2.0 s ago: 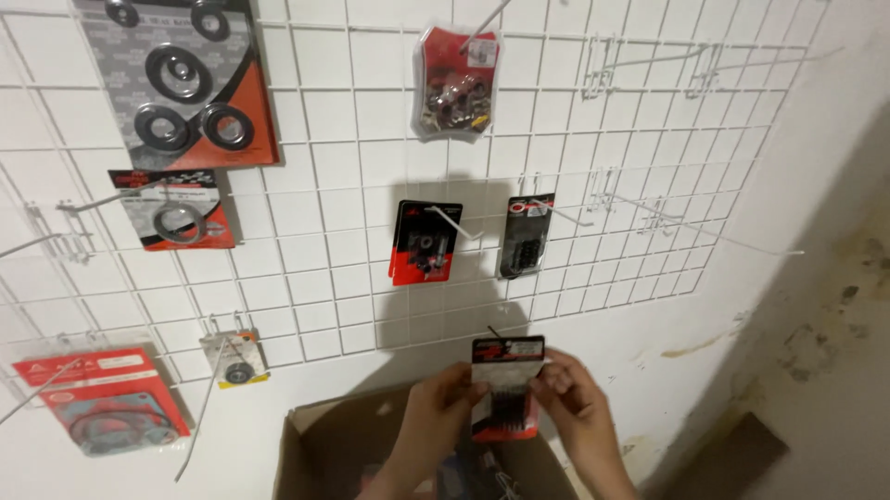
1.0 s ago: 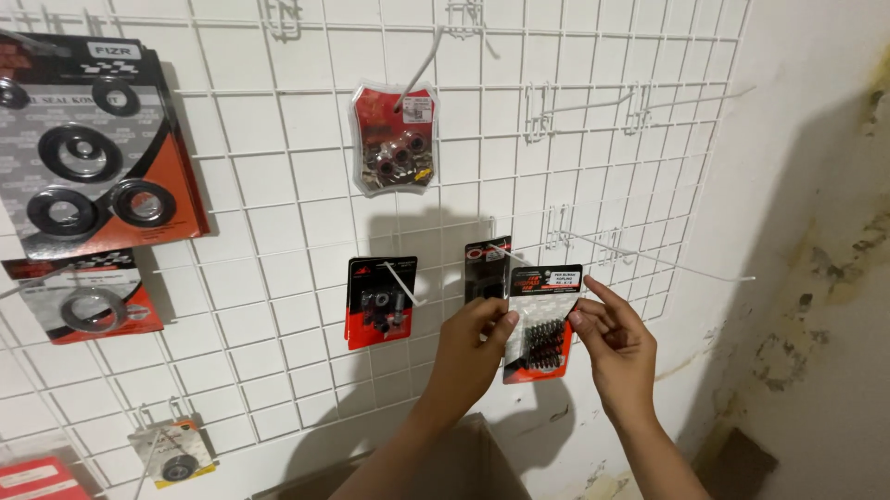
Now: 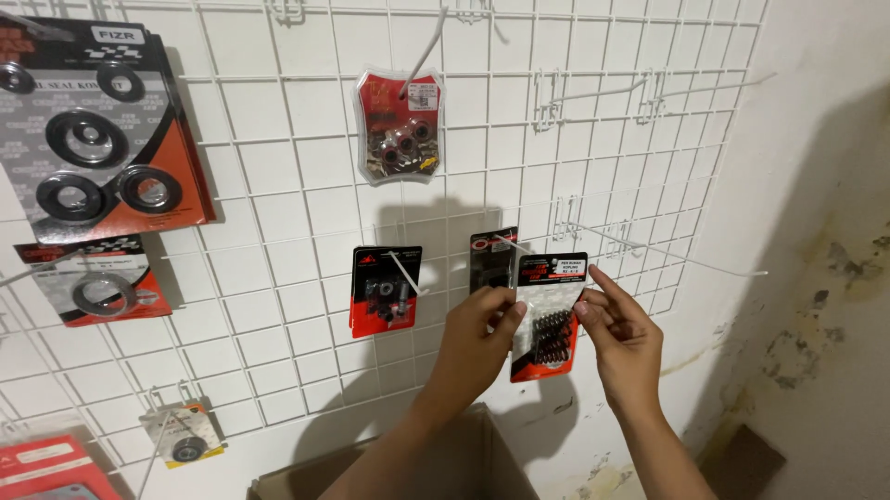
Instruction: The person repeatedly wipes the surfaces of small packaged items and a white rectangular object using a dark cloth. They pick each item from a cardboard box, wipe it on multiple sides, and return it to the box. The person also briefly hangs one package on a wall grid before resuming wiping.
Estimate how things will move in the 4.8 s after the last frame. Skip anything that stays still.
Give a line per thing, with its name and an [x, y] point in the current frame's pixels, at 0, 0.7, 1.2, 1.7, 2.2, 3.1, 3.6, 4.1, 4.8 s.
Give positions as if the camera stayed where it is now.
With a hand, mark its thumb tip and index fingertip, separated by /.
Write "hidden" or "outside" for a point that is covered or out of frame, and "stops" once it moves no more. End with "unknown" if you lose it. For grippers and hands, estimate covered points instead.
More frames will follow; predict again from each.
red and black blister pack of springs: [548, 317] [532, 311] [495, 282] [492, 276] [461, 329] stops
left hand: [521, 310]/[520, 306] [504, 302]/[497, 302] [478, 275]/[470, 274] [469, 286]/[462, 286] [459, 388]/[459, 381] outside outside outside outside/[307, 482]
right hand: [579, 310]/[593, 270] [552, 300]/[566, 265] [517, 274]/[526, 243] [517, 278]/[529, 248] [442, 384]/[438, 371] outside outside outside/[435, 488] outside

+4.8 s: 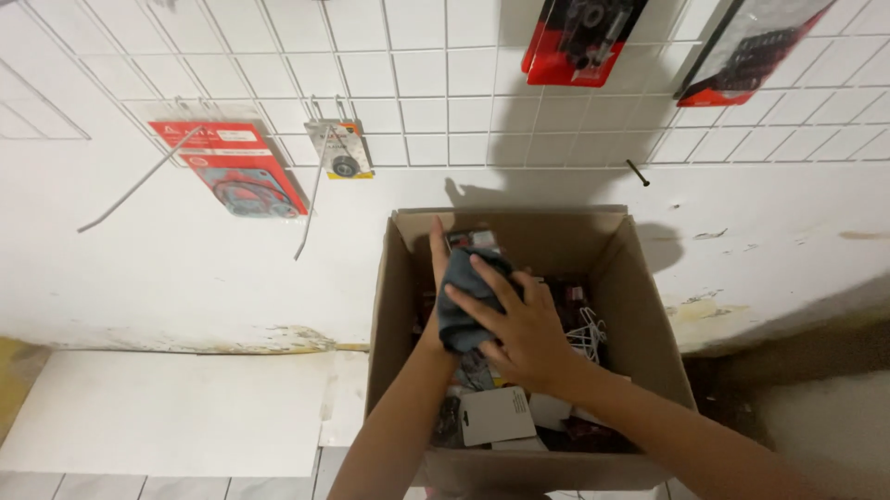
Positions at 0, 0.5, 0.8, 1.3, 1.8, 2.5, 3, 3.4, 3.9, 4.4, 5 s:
white-backed blister pack of parts: [473, 271] [500, 311] [514, 297] [494, 299] [488, 279] [509, 272] [524, 300] [518, 319] [499, 302] [504, 271] [508, 280]
dark gray cloth with yellow lining: [471, 299] [501, 265] [521, 261] [500, 264] [488, 323] [515, 291] [523, 326] [526, 321] [508, 326] [508, 308] [519, 299]
left hand: [495, 278]/[436, 221] [467, 233]/[505, 256] [494, 254]/[511, 262] [469, 241]/[503, 253] [465, 252]/[492, 260] [487, 268]/[524, 254] [492, 314]/[517, 296] [507, 356]/[519, 308] [482, 344]/[511, 333] [480, 295]/[501, 297] [489, 288]/[506, 300]
right hand: [486, 327]/[448, 285] [505, 276]/[497, 243] [529, 262]/[524, 227] [519, 301]/[489, 281] [503, 365]/[475, 324] [516, 287]/[520, 246] [519, 332]/[514, 288] [524, 320]/[525, 277] [503, 342]/[503, 297] [501, 328]/[499, 281] [518, 305]/[510, 263]

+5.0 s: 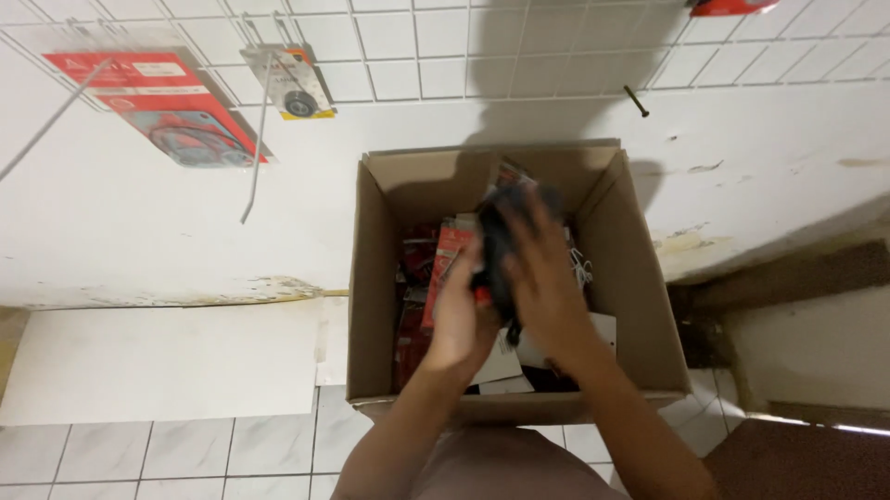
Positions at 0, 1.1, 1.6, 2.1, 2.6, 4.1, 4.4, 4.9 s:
white-backed blister pack of parts: [498, 236] [459, 216] [455, 231] [491, 240] [501, 240] [505, 232] [517, 246] [522, 240]
dark gray cloth with yellow lining: [510, 247] [494, 278] [484, 297] [510, 270] [497, 255] [512, 255] [526, 246] [529, 251]
left hand: [476, 233]/[496, 244] [432, 218]/[455, 214] [450, 253]/[459, 213] [477, 262]/[494, 232] [517, 301]/[507, 269] [485, 251]/[486, 223] [505, 254]/[510, 207] [510, 254]/[521, 217]
right hand: [510, 252]/[501, 204] [507, 288]/[513, 248] [493, 332]/[486, 295] [513, 311]/[512, 275] [487, 273]/[474, 223] [503, 274]/[514, 222] [523, 268]/[550, 213] [547, 261]/[572, 217]

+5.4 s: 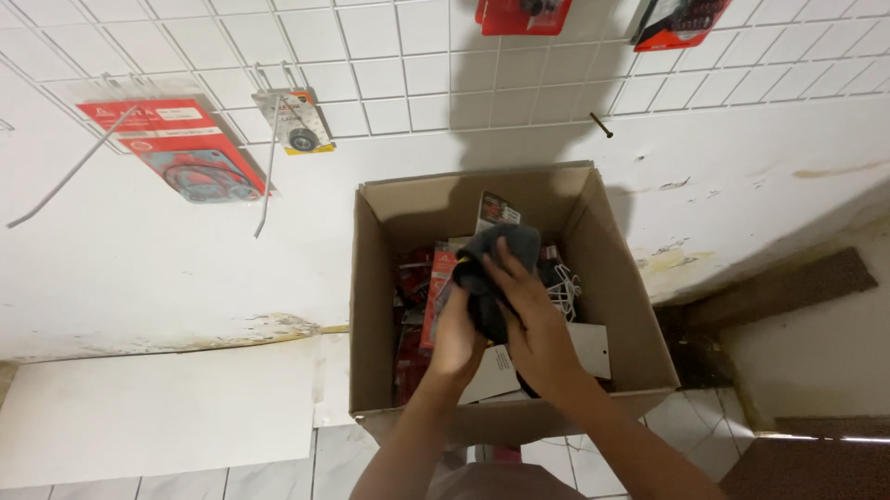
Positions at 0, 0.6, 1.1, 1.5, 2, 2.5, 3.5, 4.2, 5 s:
white-backed blister pack of parts: [491, 256] [505, 269] [488, 258] [486, 256] [484, 252] [486, 267] [480, 252] [509, 278] [502, 272]
dark gray cloth with yellow lining: [494, 278] [529, 237] [513, 250] [513, 262] [478, 277] [489, 246] [486, 277] [524, 248] [524, 274]
left hand: [464, 272]/[473, 267] [490, 268]/[496, 255] [453, 262]/[463, 245] [462, 271]/[492, 257] [468, 278]/[479, 244] [474, 289]/[482, 257] [471, 291]/[473, 261] [502, 303]/[509, 260] [500, 308]/[500, 262]
right hand: [504, 299]/[481, 256] [538, 239]/[537, 202] [536, 284]/[525, 231] [524, 291]/[521, 235] [486, 292]/[460, 246] [493, 252]/[494, 207] [492, 294]/[482, 244] [527, 254]/[532, 210] [521, 282]/[532, 246]

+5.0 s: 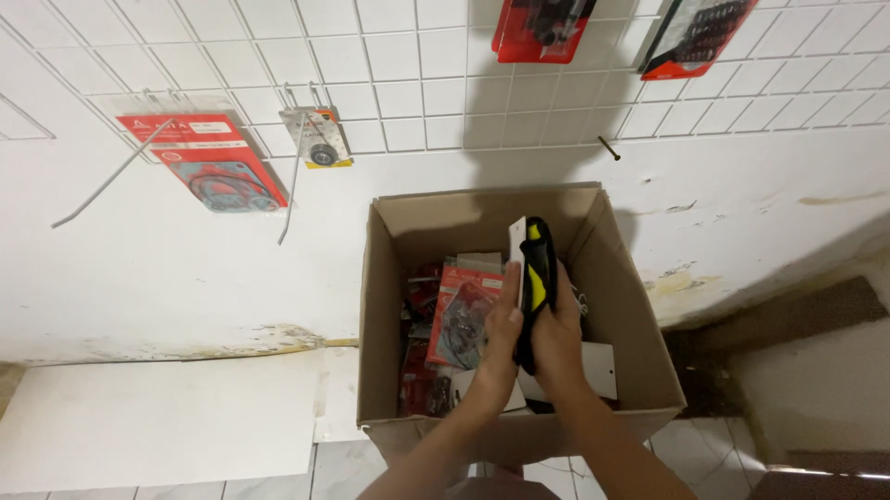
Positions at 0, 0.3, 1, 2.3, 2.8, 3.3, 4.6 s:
white-backed blister pack of parts: [519, 281] [540, 295] [507, 264] [495, 282] [497, 283] [492, 265] [485, 282]
dark gray cloth with yellow lining: [538, 285] [561, 318] [497, 302] [506, 269] [509, 246] [481, 290] [530, 294]
left hand: [516, 315]/[516, 271] [532, 320]/[478, 268] [484, 301]/[497, 266] [482, 295]/[507, 264] [475, 283]/[506, 274] [471, 284]/[492, 273] [454, 288]/[480, 270]
right hand: [535, 292]/[547, 259] [553, 288]/[564, 254] [482, 339]/[470, 290] [498, 278]/[505, 233] [492, 264]/[509, 213] [458, 333]/[447, 283] [536, 286]/[525, 297]

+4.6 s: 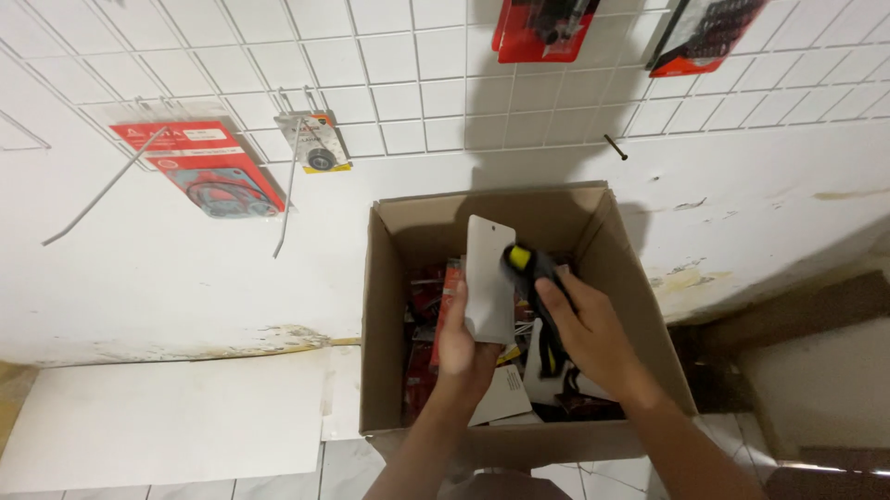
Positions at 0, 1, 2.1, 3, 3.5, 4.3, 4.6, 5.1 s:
white-backed blister pack of parts: [489, 281] [476, 260] [478, 258] [499, 274] [509, 283] [512, 278] [489, 264] [501, 266]
dark gray cloth with yellow lining: [537, 294] [486, 309] [490, 307] [563, 265] [530, 263] [535, 244] [494, 317] [508, 274]
left hand: [459, 287]/[484, 268] [451, 264]/[455, 259] [452, 286]/[464, 256] [470, 278]/[479, 260] [494, 277]/[499, 267] [500, 264]/[506, 263] [445, 268]/[472, 262] [472, 284]/[490, 260]
right hand: [543, 286]/[531, 298] [482, 336]/[487, 284] [486, 343]/[475, 288] [572, 251]/[581, 232] [525, 271]/[534, 233] [542, 263]/[533, 214] [498, 339]/[473, 306] [508, 312]/[502, 262]

